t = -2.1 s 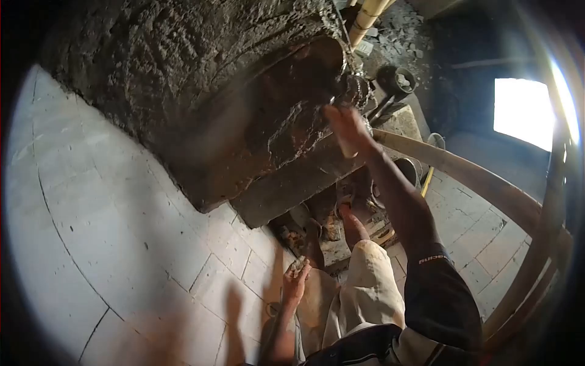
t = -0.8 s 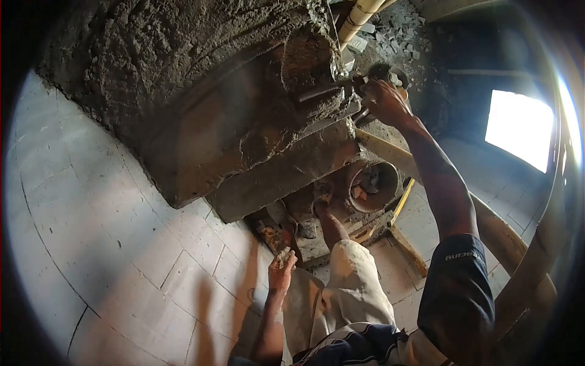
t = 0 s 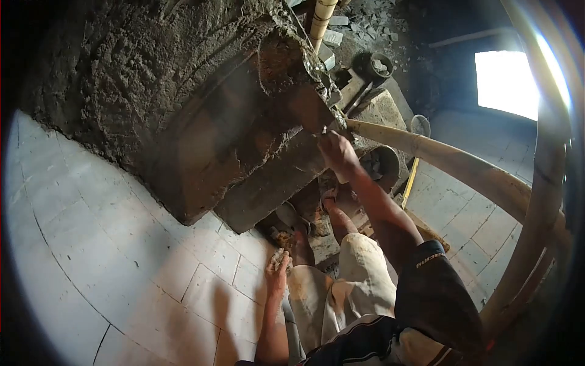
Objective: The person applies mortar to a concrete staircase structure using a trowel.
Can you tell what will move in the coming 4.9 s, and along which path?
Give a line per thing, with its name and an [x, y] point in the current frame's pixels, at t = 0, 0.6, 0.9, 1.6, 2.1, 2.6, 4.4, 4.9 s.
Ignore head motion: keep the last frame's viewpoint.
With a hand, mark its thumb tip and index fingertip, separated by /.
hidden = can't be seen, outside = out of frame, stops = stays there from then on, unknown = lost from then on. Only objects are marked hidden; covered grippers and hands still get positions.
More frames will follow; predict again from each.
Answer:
steel trowel with wooden handle: [313, 113] [331, 112] [331, 112] [256, 123] [284, 75] [268, 75] [253, 159] [249, 140]
left hand: [285, 258]/[282, 250] [295, 258]/[293, 251] [295, 256]/[292, 249] [297, 254]/[293, 248] [295, 257]/[293, 251] [295, 258]/[292, 252] [278, 264]/[277, 258] [286, 266]/[284, 260]
right hand: [321, 147]/[323, 144] [332, 142]/[332, 147] [332, 144]/[334, 146] [272, 145]/[276, 143] [297, 99]/[300, 103] [278, 95]/[278, 108] [276, 180]/[281, 180] [266, 165]/[268, 169]

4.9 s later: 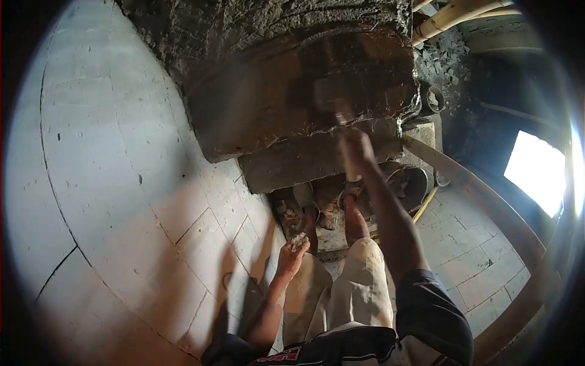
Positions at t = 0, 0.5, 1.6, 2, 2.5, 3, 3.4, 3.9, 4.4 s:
steel trowel with wooden handle: [335, 101] [348, 127] [340, 146] [258, 161] [263, 154] [296, 206] [268, 213] [263, 218] [264, 225]
left hand: [307, 243]/[304, 236] [288, 244]/[286, 238] [284, 247]/[285, 241] [272, 249]/[273, 245] [280, 247]/[281, 242] [234, 181]/[238, 179] [218, 160]/[224, 159] [213, 155]/[225, 156] [217, 162]/[221, 154]
right hand: [341, 133]/[338, 137] [342, 144]/[341, 147] [353, 153]/[354, 146] [281, 175]/[279, 170] [290, 171]/[287, 161] [313, 198]/[311, 191] [270, 201]/[269, 201] [258, 201]/[255, 200] [254, 203]/[251, 203]

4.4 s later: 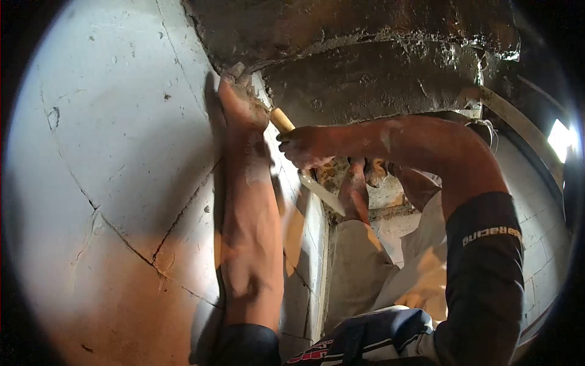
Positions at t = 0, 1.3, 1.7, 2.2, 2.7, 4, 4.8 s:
steel trowel with wooden handle: [311, 183] [312, 170] [296, 159] [303, 155] [408, 114] [287, 34] [263, 64]
left hand: [237, 72]/[242, 63] [220, 68]/[234, 63] [222, 65]/[243, 65] [219, 64]/[235, 58] [219, 70]/[228, 66] [267, 162]/[279, 152] [341, 210]/[339, 208]
right hand: [296, 148]/[289, 148] [306, 143]/[306, 140] [298, 129]/[293, 129] [311, 132]/[308, 128] [415, 154]/[422, 138] [360, 89]/[353, 66] [283, 114]/[293, 125]

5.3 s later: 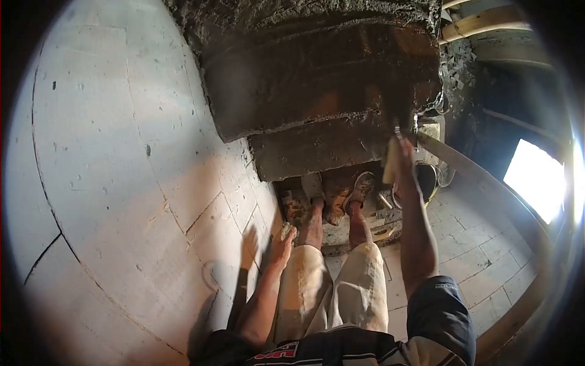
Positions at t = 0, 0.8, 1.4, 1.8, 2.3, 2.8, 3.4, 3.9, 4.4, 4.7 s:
steel trowel with wooden handle: [396, 112] [331, 102] [444, 129] [430, 125] [373, 125] [471, 150] [458, 127] [452, 109] [452, 70] [472, 83]
left hand: [294, 229]/[291, 226] [288, 226]/[286, 221] [314, 227]/[308, 221] [310, 244]/[306, 238] [277, 238]/[269, 231] [280, 244]/[274, 236] [313, 250]/[303, 243] [322, 251]/[313, 245] [337, 250]/[328, 243] [326, 256]/[318, 249]
right hand: [395, 135]/[387, 139] [327, 135]/[326, 138] [429, 152]/[427, 153] [401, 130]/[404, 131] [349, 144]/[347, 146] [442, 150]/[443, 148] [444, 145]/[436, 143] [447, 133]/[439, 133] [430, 85]/[434, 83] [454, 107]/[459, 106]

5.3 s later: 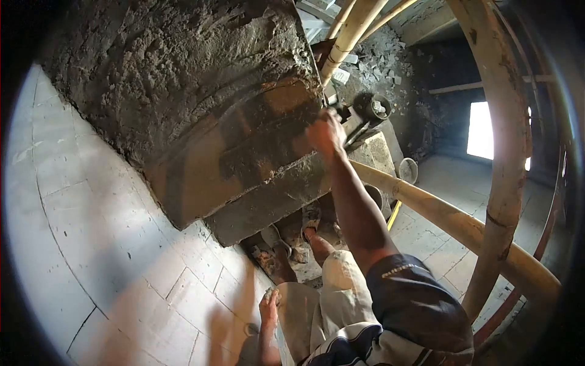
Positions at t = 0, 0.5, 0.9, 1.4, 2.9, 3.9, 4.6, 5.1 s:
steel trowel with wooden handle: [326, 101] [325, 100] [323, 98] [327, 92] [327, 109] [337, 137] [178, 179] [301, 133]
left hand: [275, 292]/[272, 288] [273, 288]/[271, 285] [274, 288]/[272, 284] [277, 285]/[274, 281] [288, 277]/[283, 275] [283, 280]/[280, 277] [249, 304]/[250, 299] [249, 303]/[251, 298]
right hand: [311, 127]/[322, 121] [316, 131]/[323, 125] [305, 125]/[312, 121] [314, 121]/[319, 121] [313, 137]/[322, 124] [342, 158]/[338, 160] [186, 196]/[193, 197] [299, 158]/[299, 159]

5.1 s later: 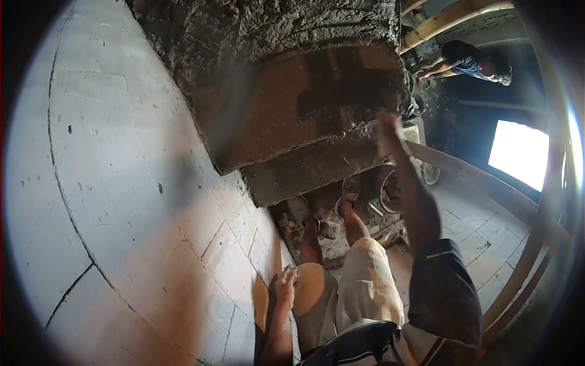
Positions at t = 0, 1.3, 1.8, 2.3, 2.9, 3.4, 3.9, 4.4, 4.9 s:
steel trowel with wooden handle: [382, 96] [423, 190] [301, 113] [402, 111] [313, 170] [359, 144] [408, 129] [341, 133] [242, 166]
left hand: [293, 272]/[292, 267] [299, 249]/[292, 240] [295, 259]/[288, 251] [292, 260]/[287, 253] [307, 253]/[300, 246] [329, 248]/[321, 244] [328, 250]/[317, 246] [324, 253]/[316, 246] [300, 264]/[298, 259]
right hand: [376, 119]/[374, 121] [421, 205]/[417, 206] [306, 143]/[302, 153] [398, 132]/[392, 138] [337, 180]/[336, 177] [385, 151]/[385, 144] [430, 138]/[426, 129] [365, 128]/[362, 123] [277, 157]/[270, 146]

